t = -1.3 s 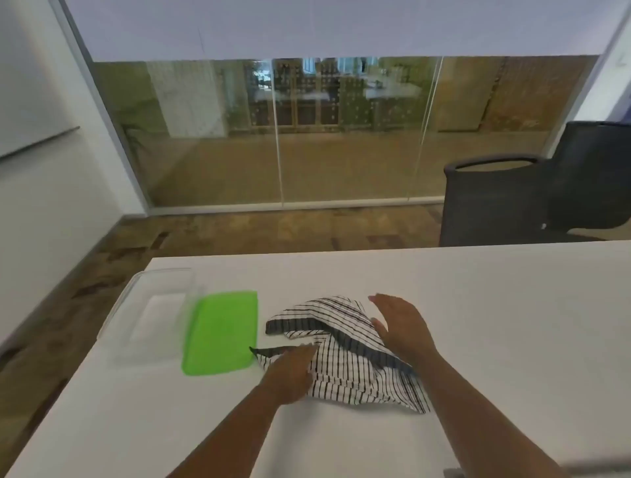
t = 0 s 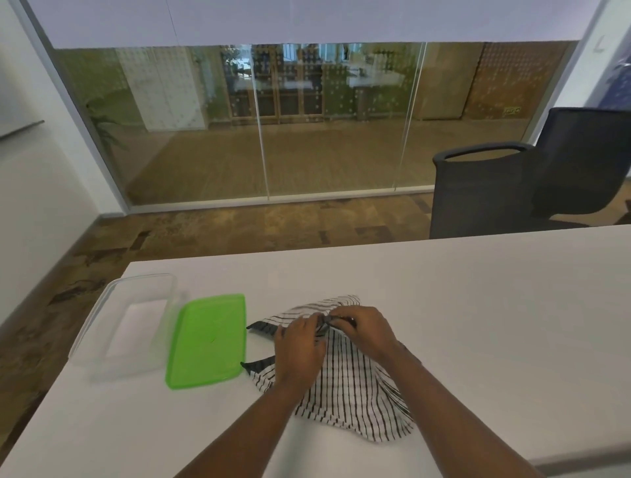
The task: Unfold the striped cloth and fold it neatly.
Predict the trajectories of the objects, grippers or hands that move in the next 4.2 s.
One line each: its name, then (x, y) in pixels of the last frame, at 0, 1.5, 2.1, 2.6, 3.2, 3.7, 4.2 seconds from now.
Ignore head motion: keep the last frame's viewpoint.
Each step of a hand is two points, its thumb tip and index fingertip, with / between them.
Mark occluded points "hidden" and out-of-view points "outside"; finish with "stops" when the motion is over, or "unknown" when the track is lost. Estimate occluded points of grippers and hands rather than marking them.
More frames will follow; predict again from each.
striped cloth: (340, 373) (327, 336) (351, 329) (345, 361) (347, 364) (334, 343) (278, 313)
left hand: (323, 331)/(317, 311) (279, 219)/(288, 230) (272, 211)/(276, 233) (328, 225)/(339, 232) (310, 232)/(338, 240) (317, 198)/(330, 218) (232, 133)/(252, 146)
right hand: (330, 317)/(323, 317) (360, 263)/(370, 268) (421, 217)/(428, 217) (331, 221)/(333, 219) (323, 238)/(322, 227) (337, 227)/(336, 205) (370, 231)/(399, 226)

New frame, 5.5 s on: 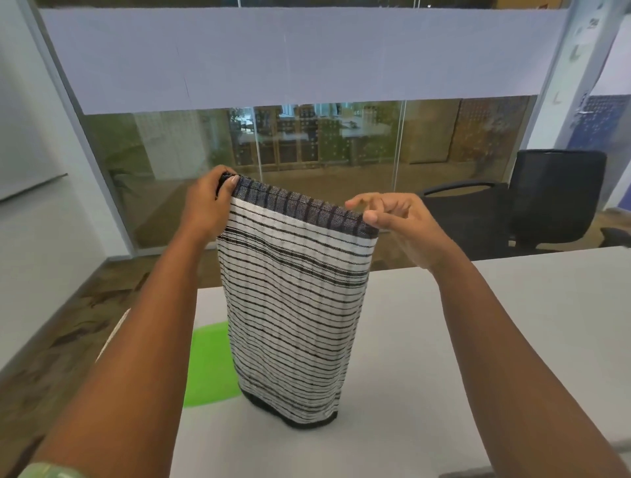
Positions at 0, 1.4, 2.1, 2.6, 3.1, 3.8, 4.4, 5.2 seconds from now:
striped cloth: (294, 301) (306, 236) (323, 385) (324, 369) (327, 377) (327, 381) (331, 388) (331, 384)
left hand: (234, 174)/(240, 181) (248, 184)/(255, 187) (266, 359)/(266, 360) (276, 314)/(282, 319) (290, 347)/(289, 347) (281, 376)/(283, 381) (287, 377)/(284, 381) (283, 391)/(282, 359)
right hand: (359, 218)/(378, 233) (382, 191)/(382, 186) (381, 340)/(375, 342) (352, 319)/(349, 322) (363, 346)/(359, 325) (364, 379)/(362, 380) (373, 398)/(380, 395) (374, 364)/(369, 343)

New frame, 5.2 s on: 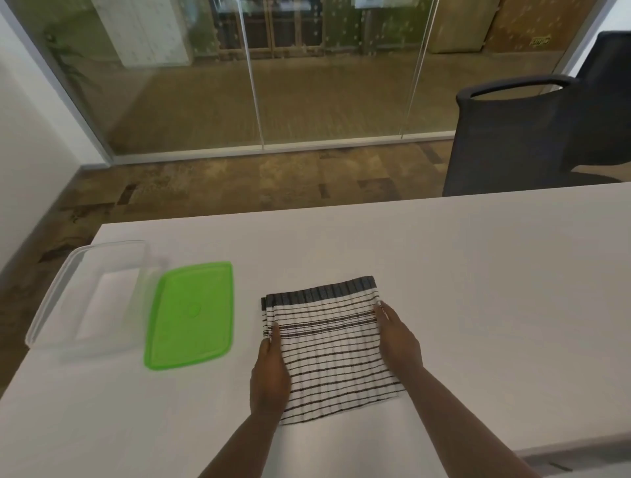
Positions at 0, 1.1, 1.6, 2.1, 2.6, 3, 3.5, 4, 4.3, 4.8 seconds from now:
striped cloth: (330, 348) (330, 348) (331, 349) (340, 394) (336, 373) (327, 354) (331, 348) (335, 333) (332, 336) (332, 339)
left hand: (273, 357)/(271, 319) (310, 366)/(320, 349) (293, 337)/(319, 363) (274, 329)/(314, 364) (276, 328)/(312, 352) (272, 328)/(304, 358) (290, 351)/(294, 346) (284, 320)/(287, 317) (278, 319)/(277, 319) (275, 316)/(274, 325)
right hand: (383, 325)/(378, 299) (354, 415)/(355, 378) (353, 369)/(356, 382) (354, 373)/(361, 382) (323, 434)/(321, 409) (322, 381)/(325, 378) (325, 348)/(329, 356) (387, 327)/(381, 327) (390, 315)/(385, 326) (393, 315)/(388, 335)

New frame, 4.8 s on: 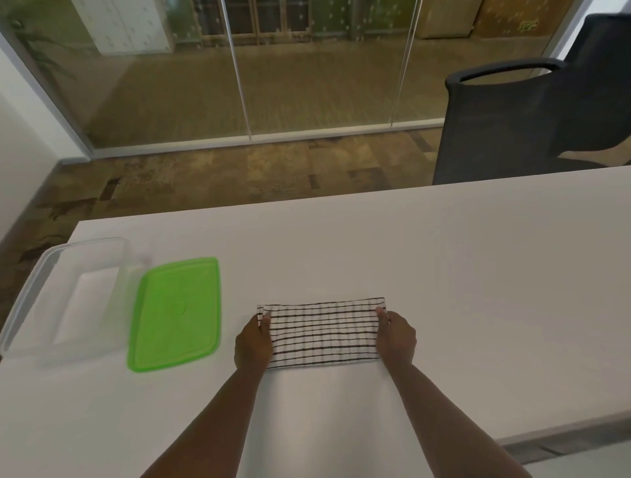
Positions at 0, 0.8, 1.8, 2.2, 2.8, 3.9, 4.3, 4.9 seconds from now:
striped cloth: (322, 333) (318, 330) (322, 332) (324, 323) (301, 297) (300, 348) (296, 339) (287, 339)
left hand: (264, 312)/(264, 320) (260, 315)/(261, 319) (263, 333)/(267, 334) (288, 341)/(297, 345) (282, 264)/(314, 280) (258, 311)/(293, 330) (276, 329)/(281, 325) (266, 325)/(266, 331)
right hand: (384, 307)/(379, 327) (373, 299)/(382, 291) (355, 328)/(389, 320) (357, 312)/(361, 307) (315, 311)/(303, 296) (290, 318)/(288, 300) (315, 306)/(323, 304) (292, 328)/(299, 298)

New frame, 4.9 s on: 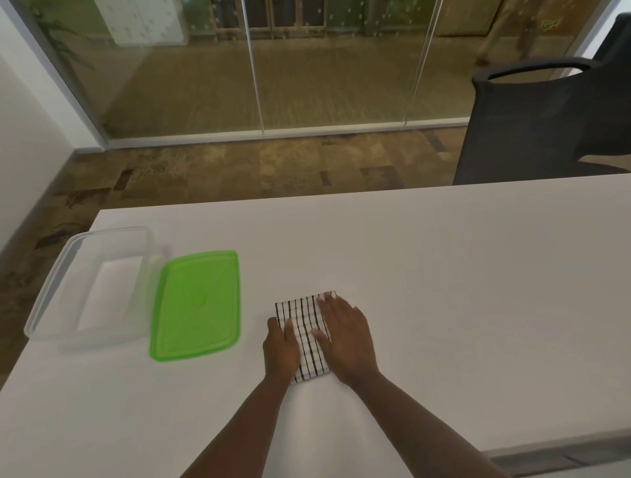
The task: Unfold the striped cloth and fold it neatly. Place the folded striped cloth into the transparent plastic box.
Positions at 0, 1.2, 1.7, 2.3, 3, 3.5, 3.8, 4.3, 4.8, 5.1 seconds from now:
striped cloth: (308, 335) (307, 318) (309, 311) (322, 301) (405, 280) (374, 276) (342, 283) (315, 307) (321, 316) (321, 318)
transparent plastic box: (97, 286) (97, 286) (97, 286) (85, 260) (294, 306) (316, 317) (325, 321) stops
left hand: (286, 320)/(286, 326) (272, 291)/(268, 295) (147, 314)/(112, 288) (117, 299)/(119, 303) (335, 368)/(322, 365) (379, 388)/(357, 381) (282, 308)/(273, 293) (278, 319)/(272, 303) (280, 313)/(275, 304) (244, 329)/(243, 315)
right hand: (313, 324)/(319, 294) (324, 312)/(323, 310) (325, 306)/(327, 302) (342, 293)/(341, 289) (427, 275)/(424, 271) (396, 271)/(393, 263) (362, 278)/(361, 268) (339, 305)/(350, 289) (309, 332)/(312, 297) (311, 333)/(311, 300)

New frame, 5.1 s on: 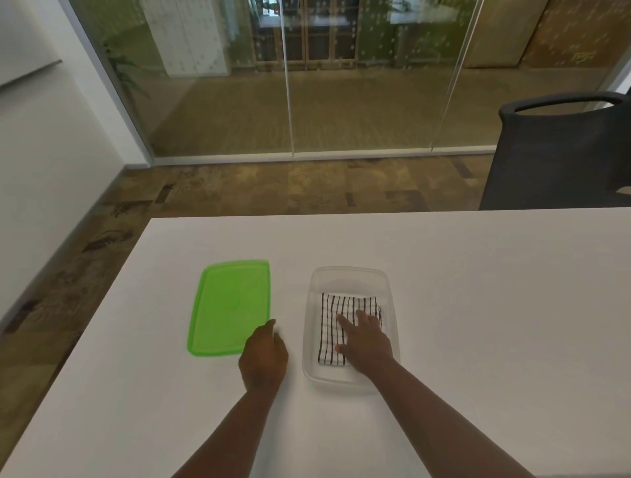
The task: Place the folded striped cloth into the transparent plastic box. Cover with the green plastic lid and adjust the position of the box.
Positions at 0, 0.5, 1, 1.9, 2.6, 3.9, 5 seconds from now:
striped cloth: (345, 328) (349, 331) (349, 331) (349, 331) (349, 331) (358, 328) (358, 326)
transparent plastic box: (351, 327) (351, 327) (349, 326) (351, 345) (354, 334) stops
green plastic lid: (231, 306) (231, 307) (234, 276) (346, 270) (352, 322) (358, 326) (356, 325)
left hand: (274, 332)/(273, 319) (250, 386)/(259, 365) (250, 280)/(245, 280) (292, 274)/(299, 277) (310, 308)/(310, 299) (318, 324)/(304, 304) (316, 310)/(313, 336)
right hand: (335, 342)/(336, 311) (373, 317)/(368, 297) (388, 331)/(395, 309) (377, 287)/(373, 277) (393, 316)/(388, 307) (389, 314)/(404, 314) (405, 313)/(402, 328)

